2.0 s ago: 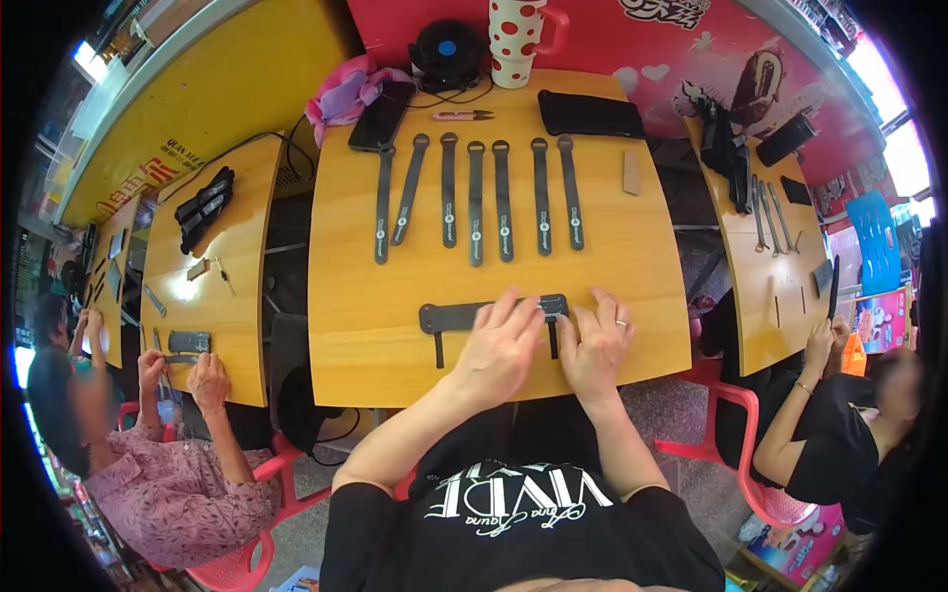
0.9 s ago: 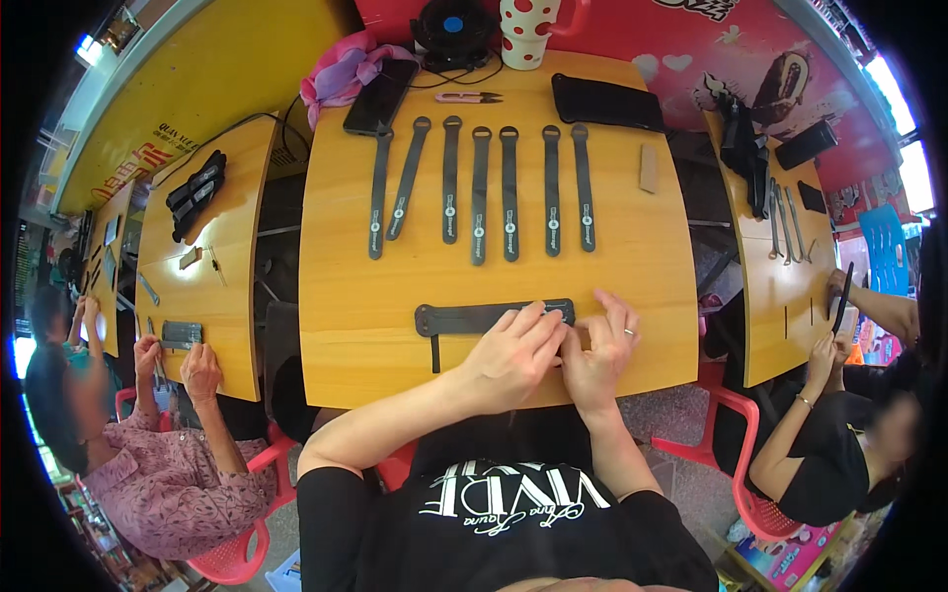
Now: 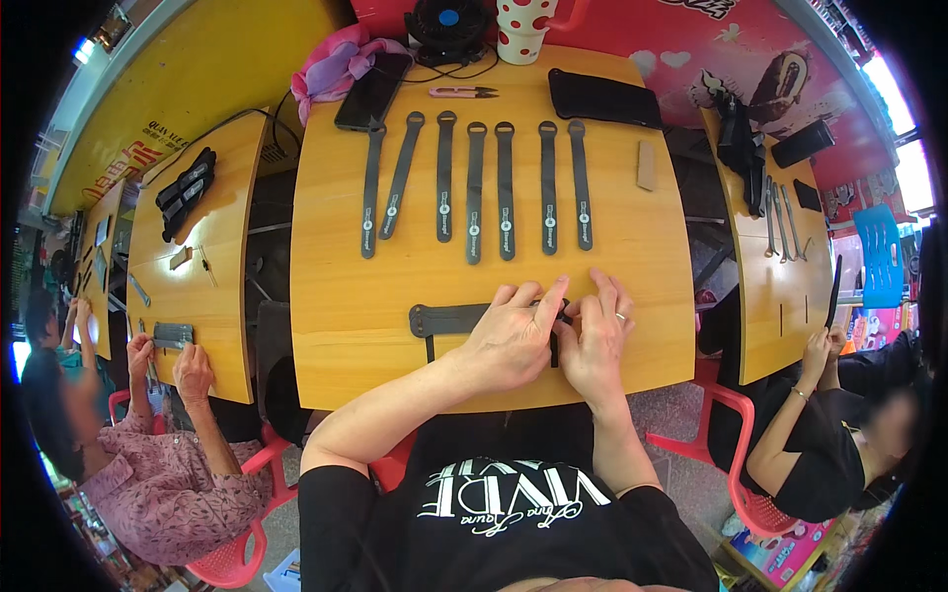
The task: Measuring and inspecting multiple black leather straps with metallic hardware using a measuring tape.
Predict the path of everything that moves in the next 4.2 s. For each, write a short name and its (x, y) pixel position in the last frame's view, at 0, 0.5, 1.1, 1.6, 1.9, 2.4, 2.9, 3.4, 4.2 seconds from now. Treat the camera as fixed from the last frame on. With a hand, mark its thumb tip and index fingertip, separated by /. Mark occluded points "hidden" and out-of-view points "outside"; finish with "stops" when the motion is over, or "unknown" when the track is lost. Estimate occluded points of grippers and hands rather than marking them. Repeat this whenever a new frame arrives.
single black strap with white logo: (468, 326) (464, 323) (461, 327) (459, 324) (456, 324) (451, 324) (486, 327) (490, 320) (491, 315)
left hand: (543, 356)/(553, 328) (537, 355)/(556, 324) (541, 337)/(566, 283) (543, 339)/(559, 281) (538, 340)/(551, 282) (536, 341)/(548, 281) (529, 344)/(550, 284) (544, 332)/(565, 268) (527, 335)/(562, 269)
right hand: (567, 327)/(575, 325) (563, 327)/(574, 321) (561, 329)/(569, 320) (564, 325)/(575, 317) (557, 324)/(570, 318) (564, 325)/(572, 320) (559, 323)/(567, 327) (570, 320)/(574, 320) (549, 337)/(555, 333)

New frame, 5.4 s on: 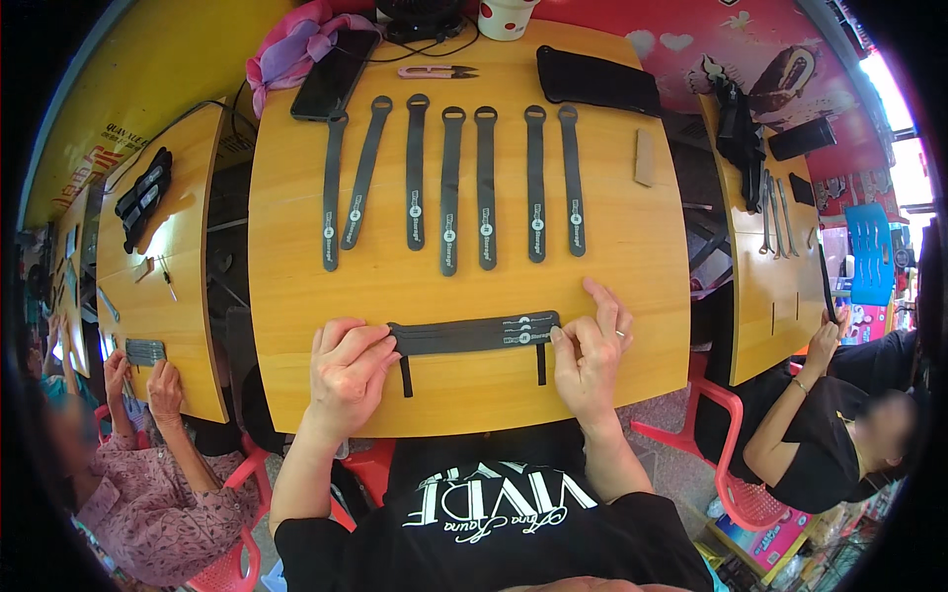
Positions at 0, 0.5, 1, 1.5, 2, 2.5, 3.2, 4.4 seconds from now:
left hand: (391, 355)/(392, 340) (379, 367)/(378, 352) (362, 402)/(359, 390) (585, 392)/(616, 389) (484, 511)/(502, 519) (467, 544)/(467, 537) (434, 436)/(402, 380) (352, 337)/(329, 312)
right hand: (561, 335)/(567, 338) (560, 344)/(567, 348) (575, 375)/(585, 383) (742, 428)/(745, 441) (705, 472)/(708, 483) (552, 515)/(588, 504) (537, 406)/(558, 361) (836, 266)/(823, 269)

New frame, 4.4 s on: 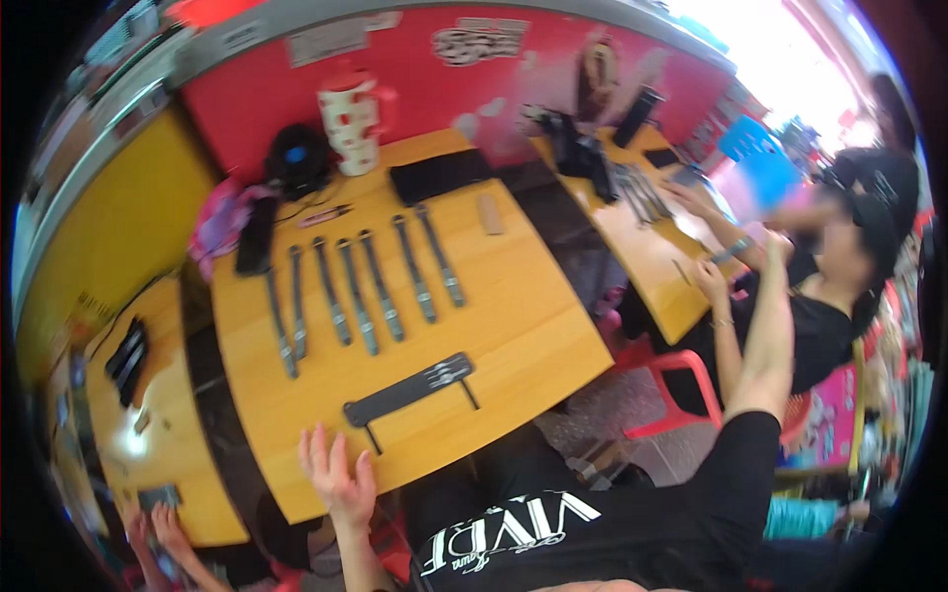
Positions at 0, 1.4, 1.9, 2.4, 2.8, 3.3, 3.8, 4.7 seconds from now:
flat bundle of black straps: (440, 175) (475, 168) (458, 169) (407, 322) (464, 377) (375, 473) (411, 487) (402, 481)
blue tape measure: hidden (779, 187) (773, 180) (765, 169) (731, 316) (584, 523) (582, 517) outside
left hand: (338, 421)/(317, 407) (371, 429)/(344, 416) (393, 385)/(377, 367) (381, 243)/(365, 204) (335, 343)/(331, 320) (277, 504)/(299, 489) (372, 583)/(390, 572) (387, 544)/(393, 526)
right hand: (684, 201)/(677, 211) (734, 172)/(730, 178) (749, 197)/(750, 199) (736, 169)/(739, 175) (758, 182)/(761, 188) (709, 170)/(715, 177) (735, 180)/(740, 186) (537, 561)/(542, 571)

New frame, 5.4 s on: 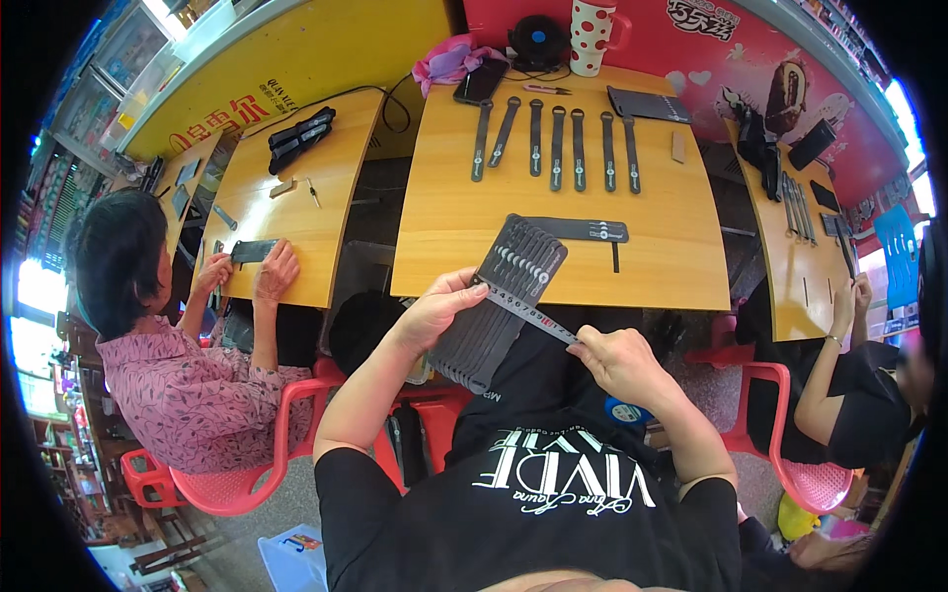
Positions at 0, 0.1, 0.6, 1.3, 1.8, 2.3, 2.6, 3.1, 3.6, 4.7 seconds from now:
flat bundle of black straps: (498, 303) (498, 304) (499, 300) (509, 306) (521, 326) (512, 326) (510, 325) (511, 323) (650, 284) (669, 277)
blue tape measure: (628, 410) (629, 411) (623, 414) (635, 420) (688, 399) (687, 394) (688, 390) (693, 387) (711, 423) (642, 406)
left hand: (486, 309)/(510, 292) (485, 307)/(507, 288) (469, 281)/(480, 267) (476, 259)/(494, 254) (526, 255)/(546, 247) (583, 305)/(599, 285) (571, 310)/(590, 279) (556, 321)/(582, 284) (596, 324)/(617, 284) (608, 338)/(627, 300)
right hand: (580, 354)/(581, 376) (579, 352)/(581, 371) (549, 341)/(569, 341) (571, 329)/(591, 329) (603, 333)/(621, 334) (633, 371)/(649, 379) (622, 373)/(639, 379) (653, 348)/(654, 366) (690, 338)/(697, 351) (696, 357)/(691, 372)

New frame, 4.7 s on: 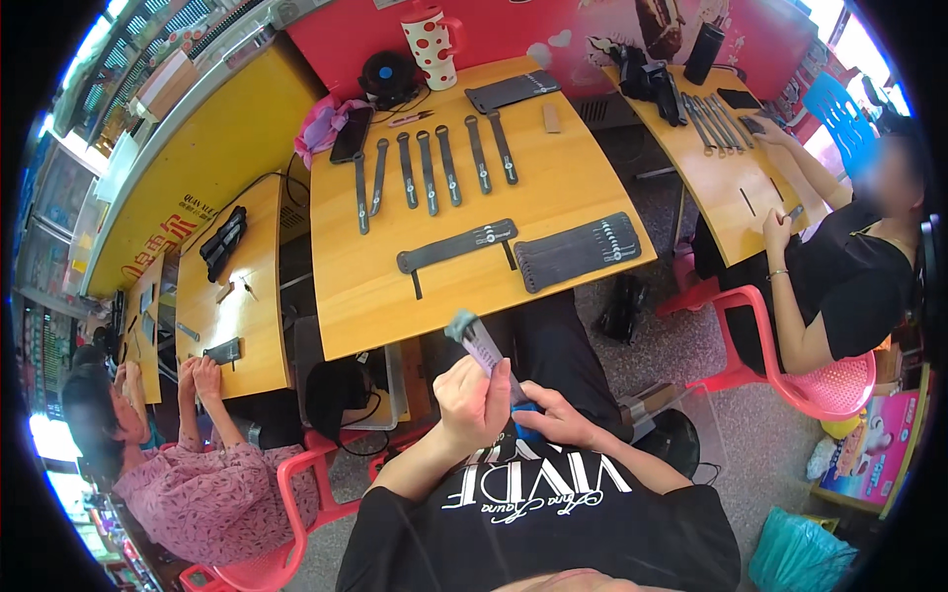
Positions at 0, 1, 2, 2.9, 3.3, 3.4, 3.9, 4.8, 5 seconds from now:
flat bundle of black straps: (512, 90) (522, 65) (537, 57) (579, 184) (596, 214) (595, 208) (592, 196) (627, 182) (614, 135)
blue tape measure: (523, 416) (657, 310) (662, 307) (626, 349) (629, 384) (627, 382) (624, 374) (635, 363) (657, 339)
left hand: (501, 350)/(513, 306) (575, 173)/(576, 188) (598, 172)/(592, 182) (451, 100)/(444, 101) (467, 116)/(444, 118) (470, 123)/(448, 124) (489, 108)/(484, 101) (567, 159)/(575, 145) (560, 131)/(568, 121)
right hand: (605, 338)/(609, 353) (563, 232)/(562, 240) (626, 262)/(615, 274) (639, 366)/(625, 376) (650, 390)/(634, 398) (651, 395)/(635, 402) (652, 394)/(636, 400) (635, 301)/(624, 307) (636, 269)/(628, 272)

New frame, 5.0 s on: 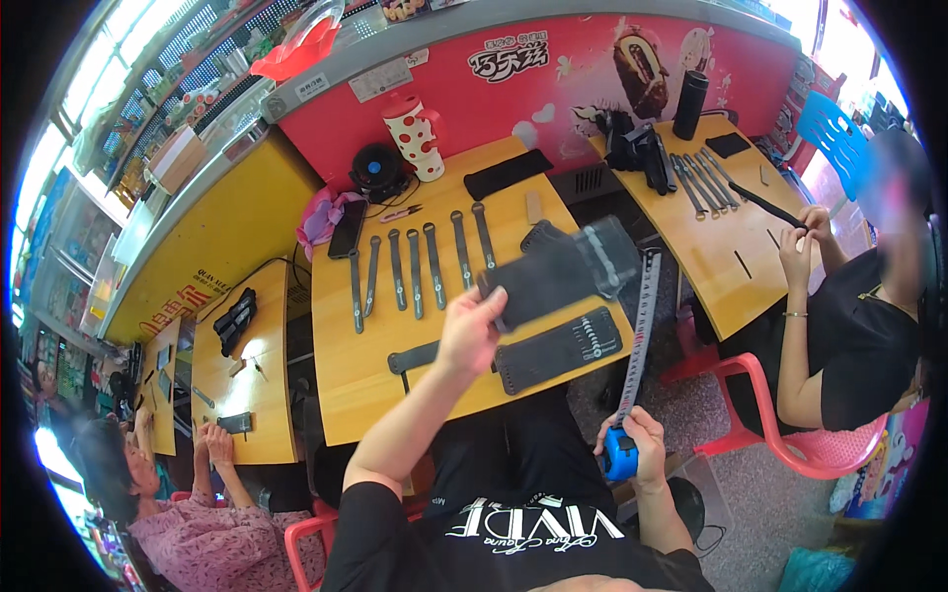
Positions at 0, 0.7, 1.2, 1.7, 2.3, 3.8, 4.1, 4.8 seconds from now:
flat bundle of black straps: (560, 272) (504, 134) (498, 130) (536, 173) stops
flat bundle of black straps: (508, 173) (508, 173) (508, 173) (518, 167) (494, 147) (534, 204) (530, 287) (527, 322)
blue tape measure: (619, 453) (641, 393) (636, 400) (629, 405) (627, 409) (636, 401) (644, 427) (639, 469)
left hand: (505, 273)/(514, 261) (518, 198)/(524, 190) (525, 226)/(530, 216) (497, 154)/(499, 154) (545, 130)/(543, 133) (391, 187)/(394, 187) (467, 185)/(468, 181) (559, 211)/(556, 210)
right hand: (600, 387)/(593, 389) (607, 293)/(605, 291) (600, 319)/(592, 321) (640, 344)/(627, 348) (674, 403)/(662, 401) (583, 386)/(573, 390) (627, 460)/(612, 461) (633, 527)/(618, 527)

